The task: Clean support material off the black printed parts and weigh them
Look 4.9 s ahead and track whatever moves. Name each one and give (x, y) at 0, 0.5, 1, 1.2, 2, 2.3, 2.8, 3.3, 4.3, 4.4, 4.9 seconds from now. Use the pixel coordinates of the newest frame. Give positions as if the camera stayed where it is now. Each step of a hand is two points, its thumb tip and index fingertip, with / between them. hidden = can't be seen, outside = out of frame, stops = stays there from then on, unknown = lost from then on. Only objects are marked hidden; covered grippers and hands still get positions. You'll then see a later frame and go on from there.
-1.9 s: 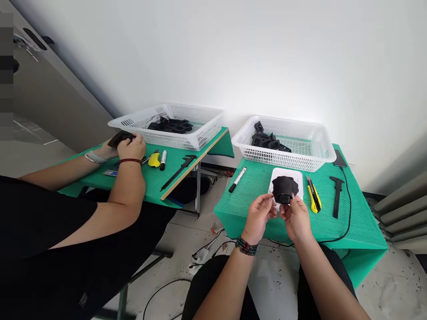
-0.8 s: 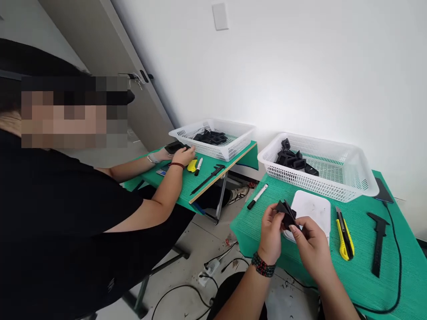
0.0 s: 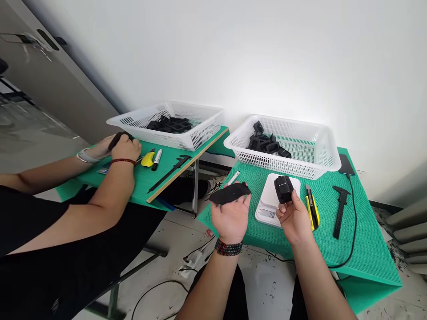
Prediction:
black blocky printed part: (284, 188) (266, 205) (248, 204) (252, 209) (259, 217) (270, 209) (271, 229) (271, 228) (273, 209) (271, 210) (262, 230)
black flexible sanding sheet: (230, 192) (265, 192) (262, 197) (261, 200) (256, 209) (248, 206) hidden hidden (258, 212) (256, 212) (258, 216)
left hand: (213, 195)/(229, 183) (274, 216)/(259, 187) (246, 211)/(241, 185) (247, 208)/(253, 189) (252, 195)/(256, 207) (242, 190)/(248, 198) (260, 216)/(270, 199) (266, 216)/(277, 217) (245, 200)/(259, 210) (246, 195)/(254, 212) (263, 201)/(254, 218)
right hand: (293, 189)/(289, 192) (271, 199)/(270, 208) (253, 210)/(256, 217) (251, 213)/(258, 221) (261, 207)/(267, 222) (282, 194)/(277, 204) (275, 204)/(271, 221) (272, 201)/(275, 223) (287, 194)/(279, 203) (283, 195)/(279, 199) (261, 210)/(265, 223)

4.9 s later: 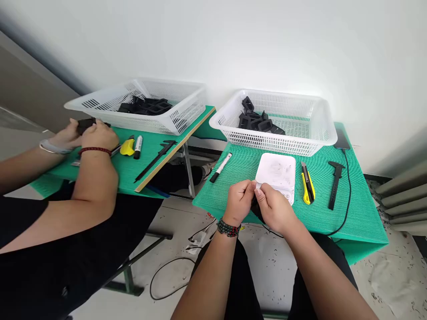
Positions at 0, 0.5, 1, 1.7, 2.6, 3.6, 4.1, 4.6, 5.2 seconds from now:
black blocky printed part: (256, 208) (256, 215) (273, 193) (255, 209) (285, 183) (274, 186) (269, 194) (278, 190) (270, 197)
black flexible sanding sheet: (251, 195) (253, 198) (255, 202) (249, 196) (267, 195) (254, 187) (254, 185) (265, 197) (259, 186)
left hand: (256, 181)/(248, 198) (262, 183)/(250, 199) (240, 184)/(255, 192) (237, 177)/(248, 189) (252, 189)/(260, 195) (252, 180)/(257, 188) (257, 183)/(261, 188) (270, 193)/(272, 186) (263, 185)/(268, 182)
right hand: (254, 189)/(259, 201) (249, 196)/(252, 191) (288, 172)/(274, 185) (258, 185)/(260, 205) (295, 168)/(289, 170) (281, 181)/(284, 175) (265, 182)/(261, 185) (290, 171)/(281, 184) (269, 179)/(271, 190)

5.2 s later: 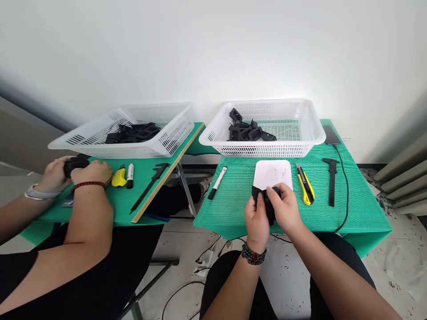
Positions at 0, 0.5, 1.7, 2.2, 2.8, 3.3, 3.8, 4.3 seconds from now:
black blocky printed part: (270, 204) (285, 194) (278, 208) (279, 205) (282, 201) (282, 199) (277, 201) (275, 201)
black flexible sanding sheet: (258, 195) (273, 199) (264, 200) (262, 200) (269, 194) (270, 192) (266, 192) (264, 190)
left hand: (261, 193)/(266, 189) (280, 198)/(285, 204) (266, 193)/(269, 203) (270, 195)/(270, 198) (271, 197)/(267, 194) (274, 198)/(271, 189) (271, 198)/(271, 188) (268, 198)/(269, 186)
right hand: (266, 187)/(270, 196) (290, 176)/(291, 187) (269, 189)/(275, 203) (269, 195)/(268, 195) (279, 183)/(279, 189) (285, 179)/(286, 186) (282, 181)/(284, 188) (281, 181)/(283, 188)

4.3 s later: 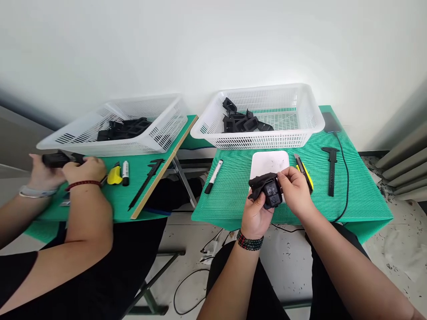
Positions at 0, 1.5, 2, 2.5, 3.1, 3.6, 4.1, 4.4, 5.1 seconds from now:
black blocky printed part: (272, 194) (264, 194) (256, 196) (244, 199) (241, 200) (236, 207) (220, 228) (231, 215) (227, 214)
black flexible sanding sheet: (260, 183) (275, 183) (271, 185) (262, 192) (259, 195) (254, 195) (237, 208) (252, 198) (248, 209)
left hand: (264, 191)/(265, 178) (256, 184)/(262, 180) (244, 183)/(255, 180) (228, 185)/(242, 186) (226, 185)/(240, 188) (219, 193)/(233, 191) (201, 212)/(216, 209) (210, 199)/(222, 198) (209, 196)/(221, 197)
right hand: (277, 173)/(279, 180) (276, 177)/(277, 174) (265, 191)/(261, 181) (254, 197)/(250, 191) (253, 198)/(248, 192) (247, 205)/(248, 204) (229, 215)/(226, 216) (242, 201)/(239, 203) (242, 215)/(241, 215)

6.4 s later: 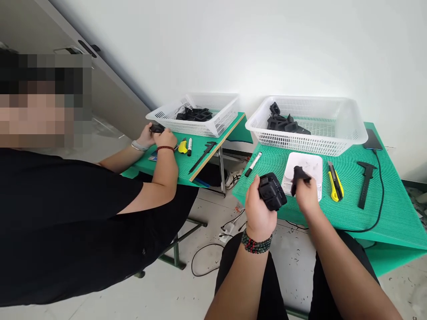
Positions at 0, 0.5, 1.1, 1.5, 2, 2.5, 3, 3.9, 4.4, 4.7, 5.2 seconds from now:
black blocky printed part: (272, 192) (279, 193) (272, 191) (268, 185) (278, 186) (279, 187) (278, 187) (282, 189) (275, 185) (285, 189) (297, 186)
black flexible sanding sheet: (299, 177) (292, 186) (288, 184) (303, 177) (297, 176) (297, 183) (296, 184) (298, 188) (294, 189) (301, 187) (319, 180)
left hand: (256, 174)/(265, 182) (268, 174)/(273, 183) (262, 174)/(269, 179) (253, 172)/(261, 177) (264, 174)/(272, 175) (268, 173)/(274, 175) (266, 174)/(272, 175) (274, 173)/(278, 177) (266, 171)/(269, 178) (278, 173)/(281, 177) (287, 169)/(290, 175)
right hand: (296, 171)/(295, 184) (281, 189)/(285, 196) (283, 187)/(287, 195) (299, 173)/(302, 172) (300, 173)/(292, 165) (292, 183)/(287, 178) (287, 183)/(285, 180) (291, 185)/(286, 185) (287, 186)/(281, 187) (294, 184)/(289, 183) (310, 178)/(309, 176)

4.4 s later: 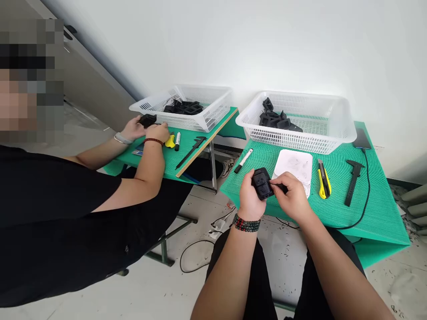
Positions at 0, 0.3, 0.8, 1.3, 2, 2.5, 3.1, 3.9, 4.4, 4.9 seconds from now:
black blocky printed part: (262, 183) (272, 188) (284, 184) (301, 184) (283, 177) (280, 181) (269, 172) (274, 173) (270, 174) (273, 177)
black flexible sanding sheet: (281, 188) (289, 185) (306, 179) (315, 177) (299, 177) (302, 173) (288, 176) (292, 165) (286, 176) (288, 175)
left hand: (254, 168)/(257, 176) (265, 171)/(269, 175) (274, 167)/(278, 174) (294, 164)/(296, 172) (275, 163)/(280, 169) (273, 166)/(277, 172) (259, 162)/(270, 163) (266, 161)/(275, 163) (261, 163)/(270, 163) (265, 165)/(273, 165)
right hand: (274, 185)/(269, 185) (281, 182)/(276, 181) (297, 176)/(296, 175) (314, 172)/(309, 172) (291, 175)/(289, 174) (296, 169)/(299, 171) (286, 166)/(291, 170) (289, 171)/(295, 160) (281, 176)/(277, 172) (284, 174)/(280, 170)

